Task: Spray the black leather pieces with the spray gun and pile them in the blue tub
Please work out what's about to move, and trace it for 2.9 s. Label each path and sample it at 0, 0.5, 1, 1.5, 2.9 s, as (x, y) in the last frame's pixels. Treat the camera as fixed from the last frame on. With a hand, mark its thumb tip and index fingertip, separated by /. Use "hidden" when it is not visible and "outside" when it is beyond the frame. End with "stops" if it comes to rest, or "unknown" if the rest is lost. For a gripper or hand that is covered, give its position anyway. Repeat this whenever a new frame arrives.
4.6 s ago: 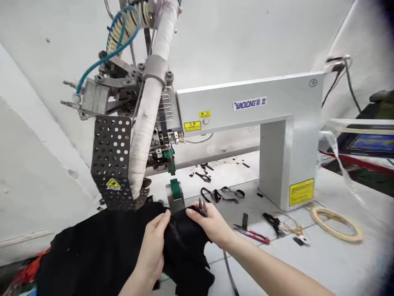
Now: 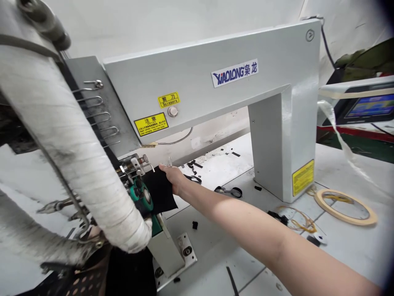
black leather piece with taped seam: (154, 197) (144, 209) (150, 287) outside outside
small metal thread snips: (169, 164) (170, 172) (203, 226) outside (239, 278)
right hand: (159, 165)/(160, 170) (162, 174)/(166, 177) (201, 236)/(197, 222) outside (235, 288)/(237, 289)

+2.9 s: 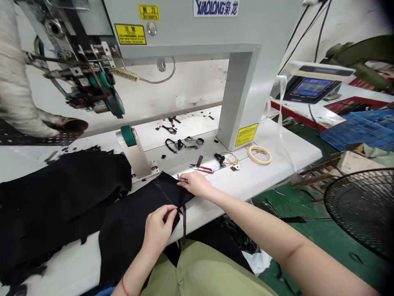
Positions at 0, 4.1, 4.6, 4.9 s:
black leather piece with taped seam: (139, 222) (169, 205) (149, 221) (147, 221)
small metal thread snips: (182, 179) (267, 183) (191, 198) (194, 203)
left hand: (174, 210)/(178, 210) (189, 215)/(183, 208) (186, 210)/(185, 212) (184, 209)/(182, 209)
right hand: (178, 183)/(179, 185) (268, 186)/(257, 178) (195, 201)/(190, 195) (196, 204)/(194, 202)

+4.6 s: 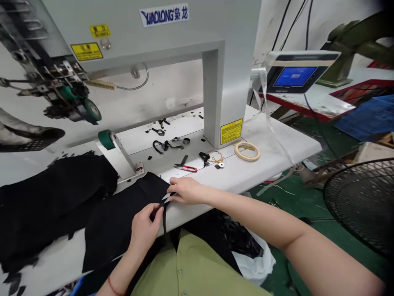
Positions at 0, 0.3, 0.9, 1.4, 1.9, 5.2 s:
small metal thread snips: (169, 197) (170, 202) (167, 206) (165, 207) (168, 206) (177, 187)
left hand: (162, 208)/(162, 210) (161, 207)/(161, 208) (159, 208)/(161, 209) (159, 207)/(161, 209) (159, 207)/(161, 208) (69, 244)/(70, 236)
right hand: (171, 199)/(168, 194) (172, 202)/(172, 201) (165, 209)/(168, 207) (163, 213)/(166, 208) (164, 215)/(166, 208) (173, 184)/(172, 188)

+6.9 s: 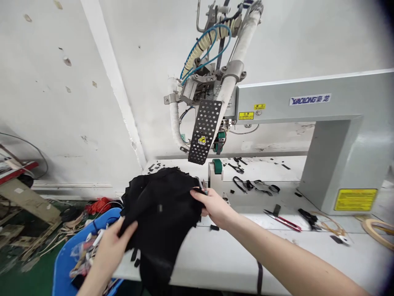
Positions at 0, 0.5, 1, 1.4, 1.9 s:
black leather piece with taped seam: (163, 226) (172, 197) (175, 193) (173, 190) (166, 192)
small metal thread snips: (203, 188) (212, 199) (207, 197) (207, 196) (186, 210)
stack of black leather pieces: (151, 193) (151, 193) (151, 193) (151, 193) (161, 206)
left hand: (140, 222)/(142, 220) (153, 189)/(142, 201) (159, 195)/(154, 191) (152, 188)/(149, 191) (148, 192)/(144, 194)
right hand: (189, 191)/(192, 197) (203, 197)/(205, 199) (197, 197)/(200, 201) (198, 195)/(202, 199) (190, 211)/(182, 193)

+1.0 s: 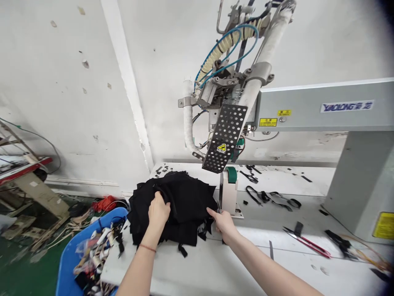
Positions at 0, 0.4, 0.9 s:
black leather piece with taped seam: (183, 201) (182, 198) (174, 199)
small metal thread snips: (219, 209) (218, 207) (195, 220)
left hand: (166, 202)/(162, 196) (160, 194)/(157, 197) (156, 198)/(152, 199)
right hand: (207, 208)/(210, 212) (209, 205)/(213, 210) (199, 222)/(191, 202)

